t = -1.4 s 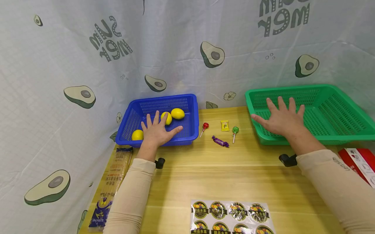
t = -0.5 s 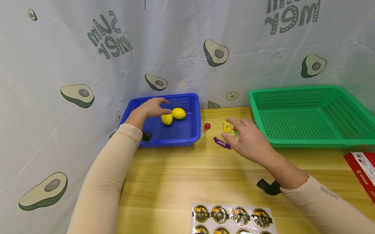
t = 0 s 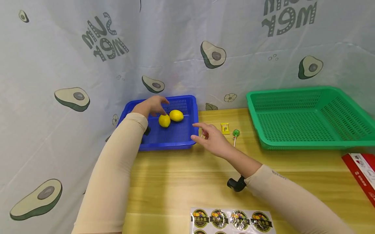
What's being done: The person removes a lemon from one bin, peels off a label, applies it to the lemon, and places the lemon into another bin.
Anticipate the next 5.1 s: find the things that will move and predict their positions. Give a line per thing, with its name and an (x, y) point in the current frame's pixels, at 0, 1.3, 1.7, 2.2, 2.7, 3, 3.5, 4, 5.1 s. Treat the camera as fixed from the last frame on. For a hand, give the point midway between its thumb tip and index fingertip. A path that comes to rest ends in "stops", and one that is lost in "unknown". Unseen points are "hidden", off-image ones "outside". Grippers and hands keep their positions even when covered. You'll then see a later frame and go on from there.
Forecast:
yellow lemon: (165, 121) (161, 112) (159, 122) (174, 174) (206, 178) (220, 167) stops
white sheet of round stickers: (231, 225) (231, 225) (231, 225) (231, 225) (231, 225) (231, 225) (226, 229) (211, 211) (211, 211)
round black and gold sticker: (261, 221) (261, 221) (261, 221) (261, 221) (261, 221) (261, 221) (253, 216) (235, 199) (236, 195)
round black and gold sticker: (240, 220) (240, 220) (240, 220) (240, 220) (240, 220) (240, 220) (233, 217) (219, 202) (218, 201)
left hand: (174, 109) (171, 112) (171, 123) (185, 175) (218, 179) (232, 167) (224, 162) (234, 210) (235, 206)
right hand: (199, 132) (194, 135) (194, 135) (198, 131) (234, 142) (255, 174) (256, 218) (239, 202) (247, 192)

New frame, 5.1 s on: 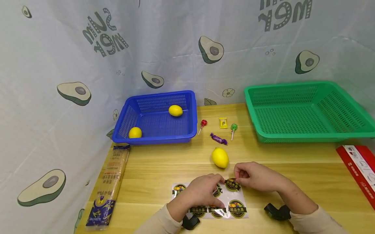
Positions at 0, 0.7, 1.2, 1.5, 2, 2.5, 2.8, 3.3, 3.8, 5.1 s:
round black and gold sticker: (233, 185) (226, 172) (224, 164) (221, 152) (219, 154) (219, 155) (219, 155) (219, 153) (222, 158) (214, 164)
left hand: (232, 196) (227, 174) (225, 166) (222, 156) (222, 157) (221, 158) (221, 158) (222, 150) (226, 153) (219, 148)
right hand: (243, 182) (240, 173) (238, 164) (234, 152) (233, 153) (232, 154) (231, 154) (228, 145) (226, 147) (223, 150)

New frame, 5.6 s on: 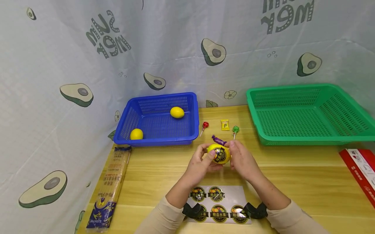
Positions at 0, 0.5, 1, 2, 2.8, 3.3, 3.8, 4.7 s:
yellow lemon: (219, 154) (223, 154) (223, 157) (221, 159) (230, 149) (274, 122) (275, 126) (273, 133)
round black and gold sticker: (220, 155) (223, 154) (223, 157) (223, 159) (230, 148) (272, 122) (276, 127) (275, 130)
left hand: (224, 149) (224, 152) (230, 154) (232, 160) (241, 148) (282, 123) (285, 127) (270, 137)
right hand: (232, 145) (229, 150) (235, 149) (303, 142) (319, 135) stops

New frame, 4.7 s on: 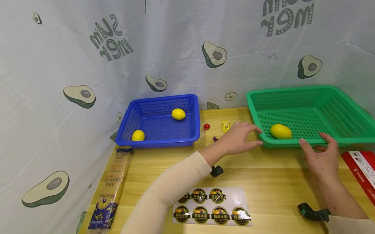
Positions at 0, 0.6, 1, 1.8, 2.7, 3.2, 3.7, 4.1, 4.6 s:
yellow lemon: (138, 136) (138, 136) (138, 136) (139, 136) (141, 136) (146, 120) (150, 123) (175, 161) (203, 167)
left hand: (271, 138) (195, 140) (152, 129) (151, 133) (149, 137) (156, 120) (161, 123) (188, 162) (216, 166)
right hand: (321, 137) (259, 144) (216, 137) (198, 130) (197, 130) (198, 130) (198, 130) (200, 128) (229, 140)

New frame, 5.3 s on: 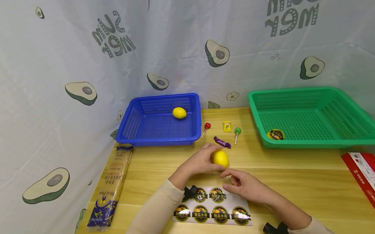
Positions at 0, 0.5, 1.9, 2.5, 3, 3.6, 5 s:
round black and gold sticker: (218, 195) (218, 195) (216, 188) (218, 173) (217, 168) (223, 150) (227, 155)
left hand: (230, 159) (219, 195) (219, 196) (219, 174) (218, 169) (225, 154) (227, 158)
right hand: (229, 184) (225, 192) (226, 185) (228, 174) (231, 171) (236, 151) (239, 154)

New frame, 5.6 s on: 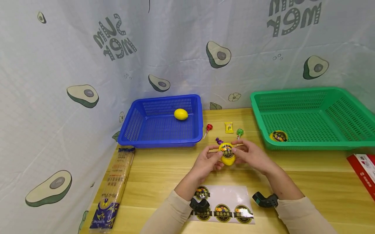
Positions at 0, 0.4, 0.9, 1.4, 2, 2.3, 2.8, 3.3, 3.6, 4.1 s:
yellow lemon: (227, 154) (231, 154) (230, 155) (220, 159) (223, 162) (221, 161) (224, 151) (229, 152) (226, 154) (225, 155)
round black and gold sticker: (227, 151) (233, 154) (231, 156) (220, 162) (223, 165) (222, 164) (224, 153) (226, 155) stops
left hand: (229, 151) (232, 151) (231, 152) (237, 156) (228, 156) (226, 154) (228, 149) (230, 151) (229, 151) (236, 155)
right hand: (238, 147) (232, 148) (238, 143) (230, 149) (230, 151) (230, 148) (239, 142) (234, 145) (238, 145) (239, 145)

